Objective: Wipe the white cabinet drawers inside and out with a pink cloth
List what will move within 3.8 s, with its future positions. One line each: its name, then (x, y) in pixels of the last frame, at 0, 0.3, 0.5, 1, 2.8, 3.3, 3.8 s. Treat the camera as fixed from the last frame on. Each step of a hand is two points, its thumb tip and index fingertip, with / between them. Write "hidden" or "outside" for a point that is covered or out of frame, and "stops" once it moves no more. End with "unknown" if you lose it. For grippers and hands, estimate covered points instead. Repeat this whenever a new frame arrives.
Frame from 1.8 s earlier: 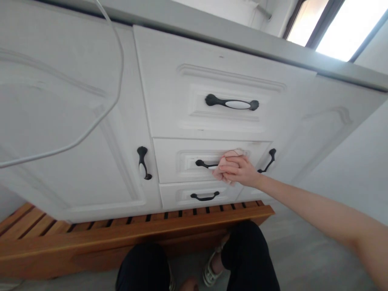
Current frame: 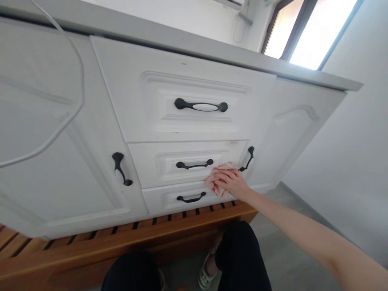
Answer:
pink cloth: (218, 179) (236, 186) (236, 153) (229, 209) (248, 261) hidden hidden
white drawer with black handle: (189, 198) (189, 198) (189, 198) (189, 198) (193, 220) (192, 243) (185, 243)
right hand: (219, 183)/(215, 182) (232, 180)/(229, 179) (236, 156)/(232, 151) (228, 207)/(225, 200) (249, 258)/(240, 238) unknown

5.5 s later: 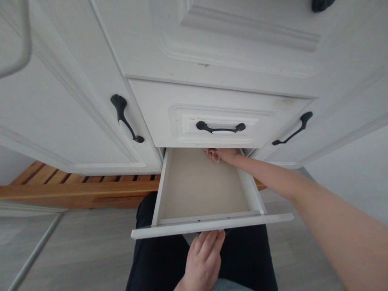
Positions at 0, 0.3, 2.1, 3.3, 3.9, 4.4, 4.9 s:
pink cloth: hidden (223, 156) (175, 179) (177, 165) (189, 197) (195, 162) (201, 203)
white drawer with black handle: (206, 198) (208, 199) (204, 206) (205, 205) (208, 210) (207, 204) (209, 212)

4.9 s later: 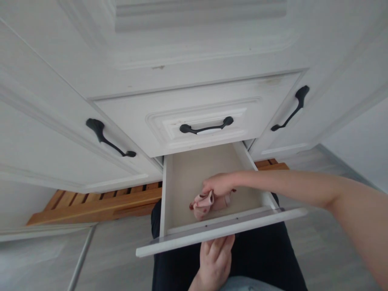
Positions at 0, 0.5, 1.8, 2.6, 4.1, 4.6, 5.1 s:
pink cloth: (206, 204) (210, 158) (233, 189) (166, 229) hidden hidden hidden
white drawer with black handle: (215, 212) (214, 202) (209, 202) (215, 192) (211, 200) (208, 202) (211, 199)
right hand: (209, 201)/(210, 203) (211, 158)/(209, 159) (235, 191)/(232, 188) (168, 235)/(165, 229) unknown

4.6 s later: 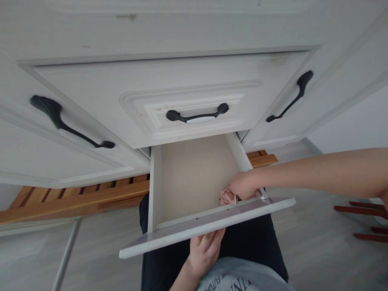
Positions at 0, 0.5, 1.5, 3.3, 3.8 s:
pink cloth: hidden hidden (146, 247) hidden (156, 258)
white drawer with black handle: (199, 194) (201, 192) (203, 179) (205, 187) hidden

